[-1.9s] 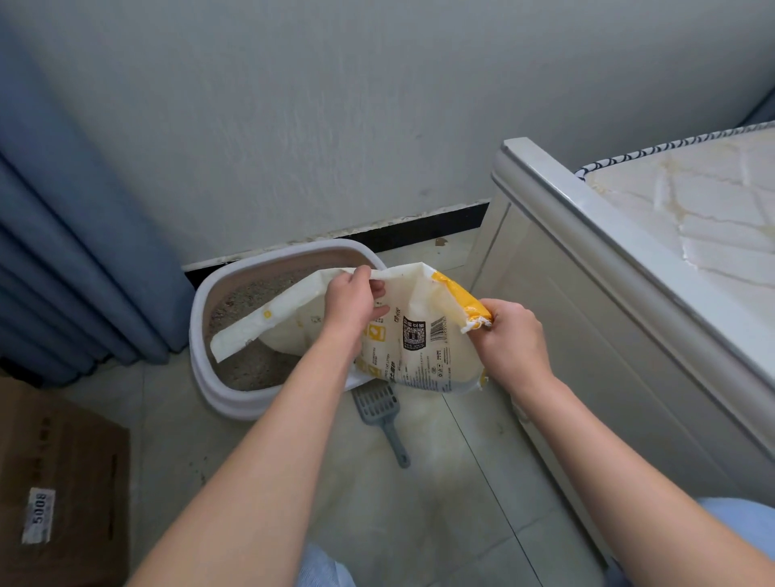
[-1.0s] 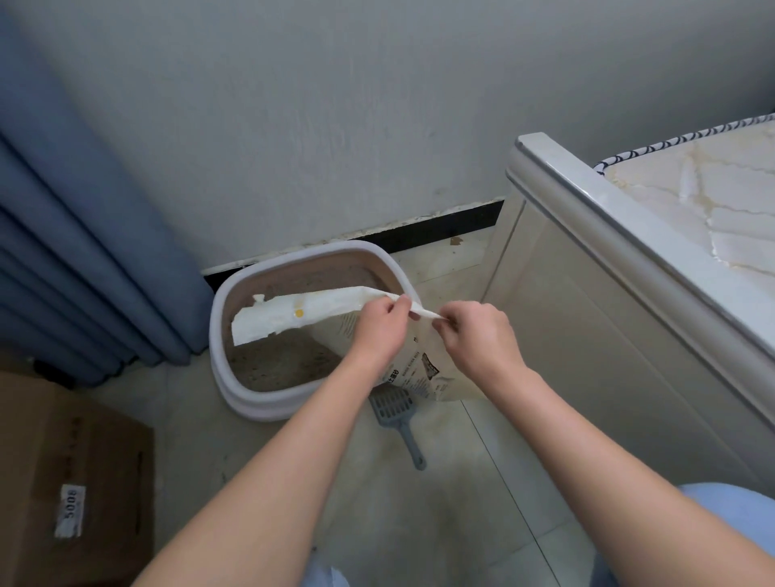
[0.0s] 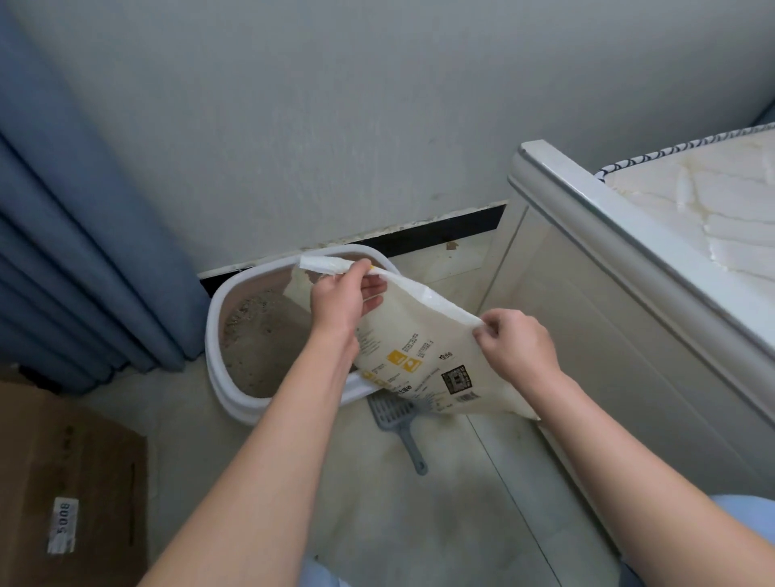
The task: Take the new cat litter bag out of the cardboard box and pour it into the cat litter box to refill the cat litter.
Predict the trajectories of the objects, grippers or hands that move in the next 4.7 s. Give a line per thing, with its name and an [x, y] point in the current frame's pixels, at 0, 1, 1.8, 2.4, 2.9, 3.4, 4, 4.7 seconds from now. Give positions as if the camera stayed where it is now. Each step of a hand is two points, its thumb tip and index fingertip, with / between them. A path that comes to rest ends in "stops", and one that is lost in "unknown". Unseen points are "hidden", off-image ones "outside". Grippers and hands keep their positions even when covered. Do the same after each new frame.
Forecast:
white and yellow cat litter bag: [408, 341] [429, 342] [432, 335] [465, 305] [473, 325] [481, 314] [472, 291] [278, 263]
left hand: [368, 266]/[376, 272] [349, 304]/[335, 299] [341, 304]/[342, 302] [389, 254]/[398, 260] [409, 284]/[405, 271] [423, 292]/[425, 297] [410, 269]/[415, 271] [180, 240]/[180, 240]
right hand: [482, 328]/[479, 332] [484, 309]/[472, 318] [491, 306]/[483, 320] [535, 302]/[534, 321] [544, 307]/[547, 324] [548, 294]/[563, 321] [539, 262]/[553, 292] [360, 210]/[375, 246]

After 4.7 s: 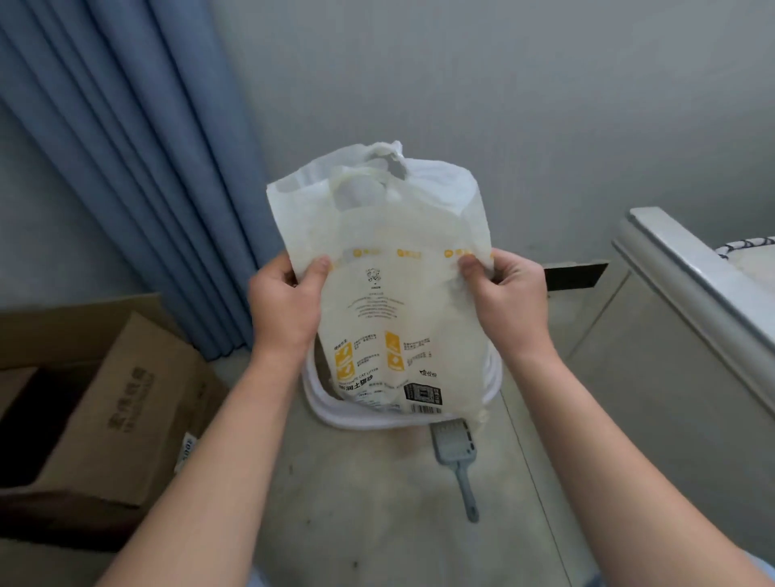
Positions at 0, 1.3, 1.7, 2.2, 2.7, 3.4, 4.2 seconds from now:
white and yellow cat litter bag: [390, 288] [275, 403] [283, 400] [177, 308] outside outside [9, 402]
left hand: [324, 258]/[326, 259] [194, 408]/[193, 413] [215, 430]/[212, 443] [94, 337]/[106, 351] outside outside outside
right hand: [464, 256]/[471, 288] [317, 366]/[320, 377] [323, 391]/[329, 400] [207, 282]/[230, 316] outside outside [25, 355]/[14, 359]

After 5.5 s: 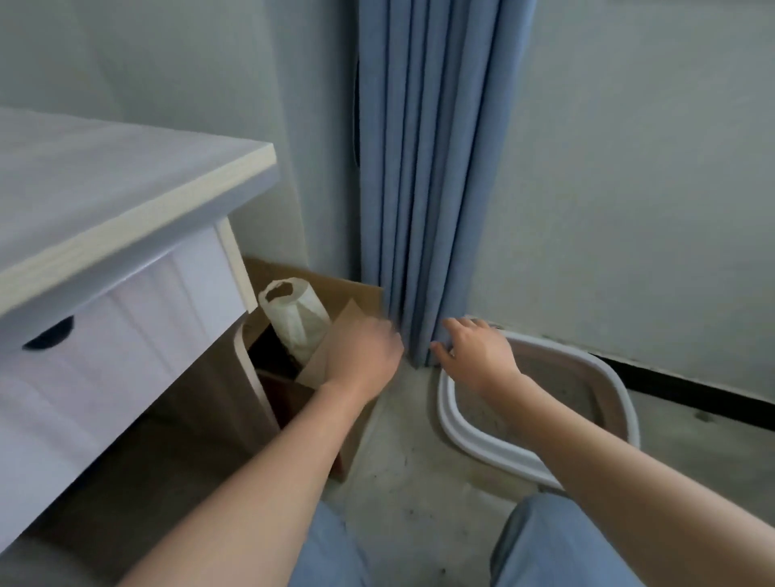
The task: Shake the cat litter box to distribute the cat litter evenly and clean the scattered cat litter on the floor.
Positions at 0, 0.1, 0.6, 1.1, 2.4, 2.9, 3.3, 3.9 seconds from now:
left hand: [394, 333]/[386, 331] [418, 346]/[409, 345] [494, 391]/[482, 390] [533, 408]/[523, 396] [495, 407]/[481, 412] [479, 423]/[469, 420] [469, 411]/[457, 384] [459, 402]/[441, 398]
right hand: [434, 341]/[447, 336] [453, 351]/[468, 348] [538, 404]/[550, 391] [561, 439]/[576, 421] [564, 430]/[572, 418] [579, 455]/[588, 448] [595, 455]/[635, 442] [608, 454]/[614, 461]

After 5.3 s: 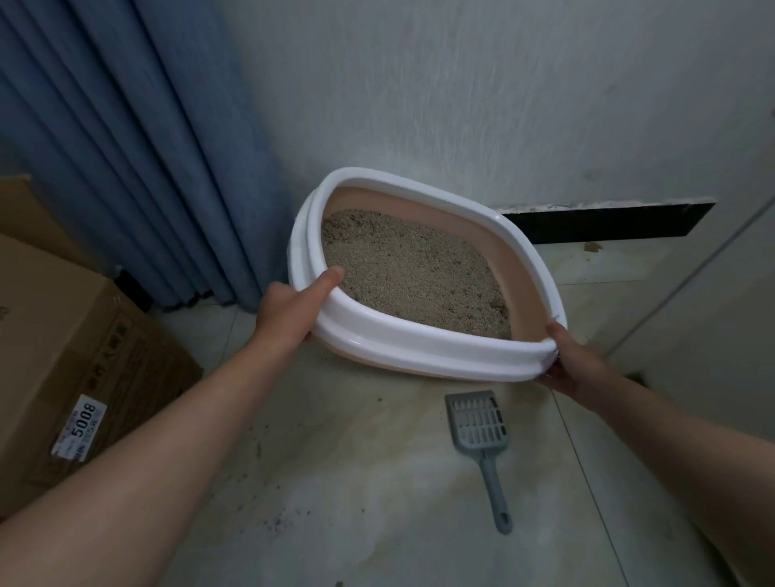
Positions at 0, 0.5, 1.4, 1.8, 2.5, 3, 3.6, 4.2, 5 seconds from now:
pink litter box with white rim: [424, 278] [421, 288] [414, 304] [415, 303] [417, 301] [425, 294] stops
left hand: [334, 267]/[321, 289] [319, 287]/[308, 306] [311, 329]/[301, 353] [308, 328]/[302, 354] [322, 332]/[295, 314] [296, 385]/[280, 365] [189, 498]/[179, 478] [205, 451]/[197, 435] [285, 462]/[286, 440]
right hand: [541, 322]/[537, 345] [538, 322]/[539, 343] [521, 326]/[528, 351] [520, 322]/[525, 343] [496, 313]/[519, 316] [370, 390]/[376, 357] [260, 467]/[255, 428] [293, 450]/[289, 406] [315, 489]/[312, 445]

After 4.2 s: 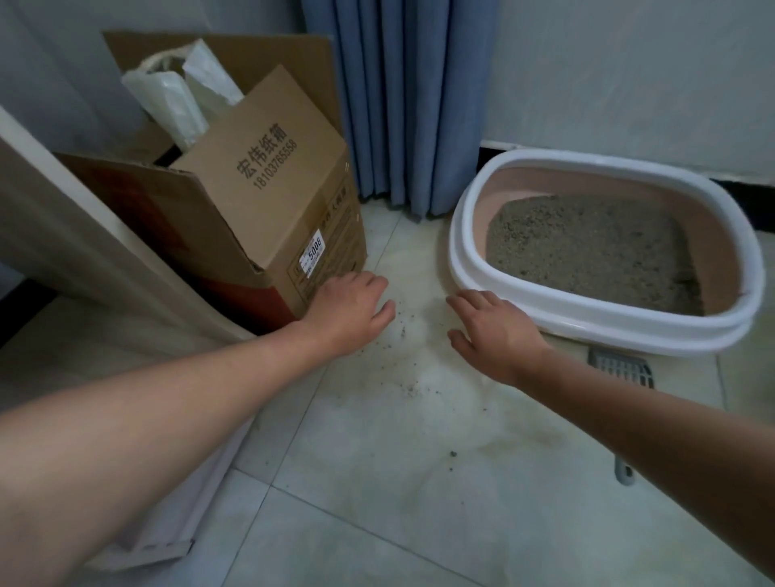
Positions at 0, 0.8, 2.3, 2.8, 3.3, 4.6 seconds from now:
small bunch of litter granules: [414, 389] hidden hidden [403, 404] [346, 376] [339, 385]
left hand: [390, 302]/[375, 293] [442, 337]/[439, 324] [384, 365]/[413, 388] [400, 373]/[422, 394] [338, 347]/[358, 353] [333, 357]/[353, 364]
right hand: [452, 330]/[452, 296] [460, 368]/[460, 336] [448, 442]/[451, 444] [408, 399]/[403, 392] [434, 376]/[430, 373] [389, 363]/[393, 363]

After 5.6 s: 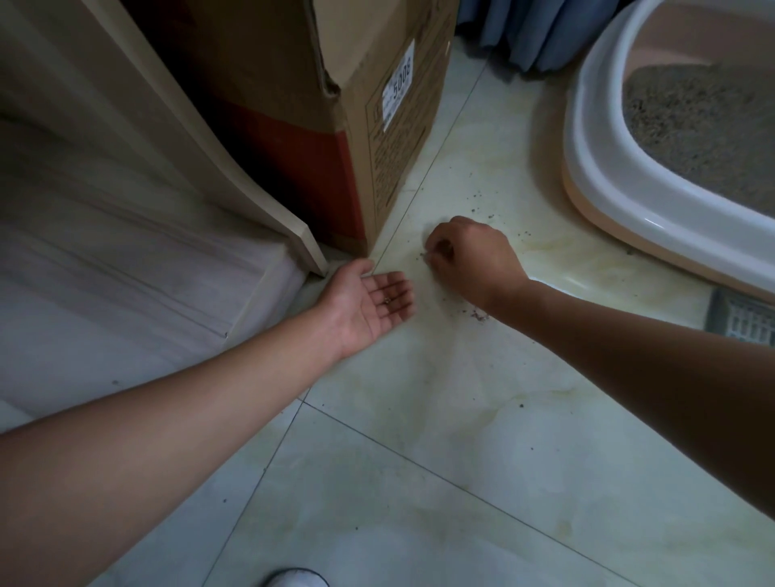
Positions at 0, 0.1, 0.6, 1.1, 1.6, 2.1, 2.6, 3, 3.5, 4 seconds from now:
right hand: [434, 251]/[431, 251] [427, 251]/[426, 253] [414, 239]/[406, 246] [424, 241]/[424, 246] [419, 248]/[410, 232] [386, 246]/[394, 254] [432, 255]/[425, 253] [418, 281]/[428, 271] [437, 286]/[450, 276] [454, 280]/[460, 287]

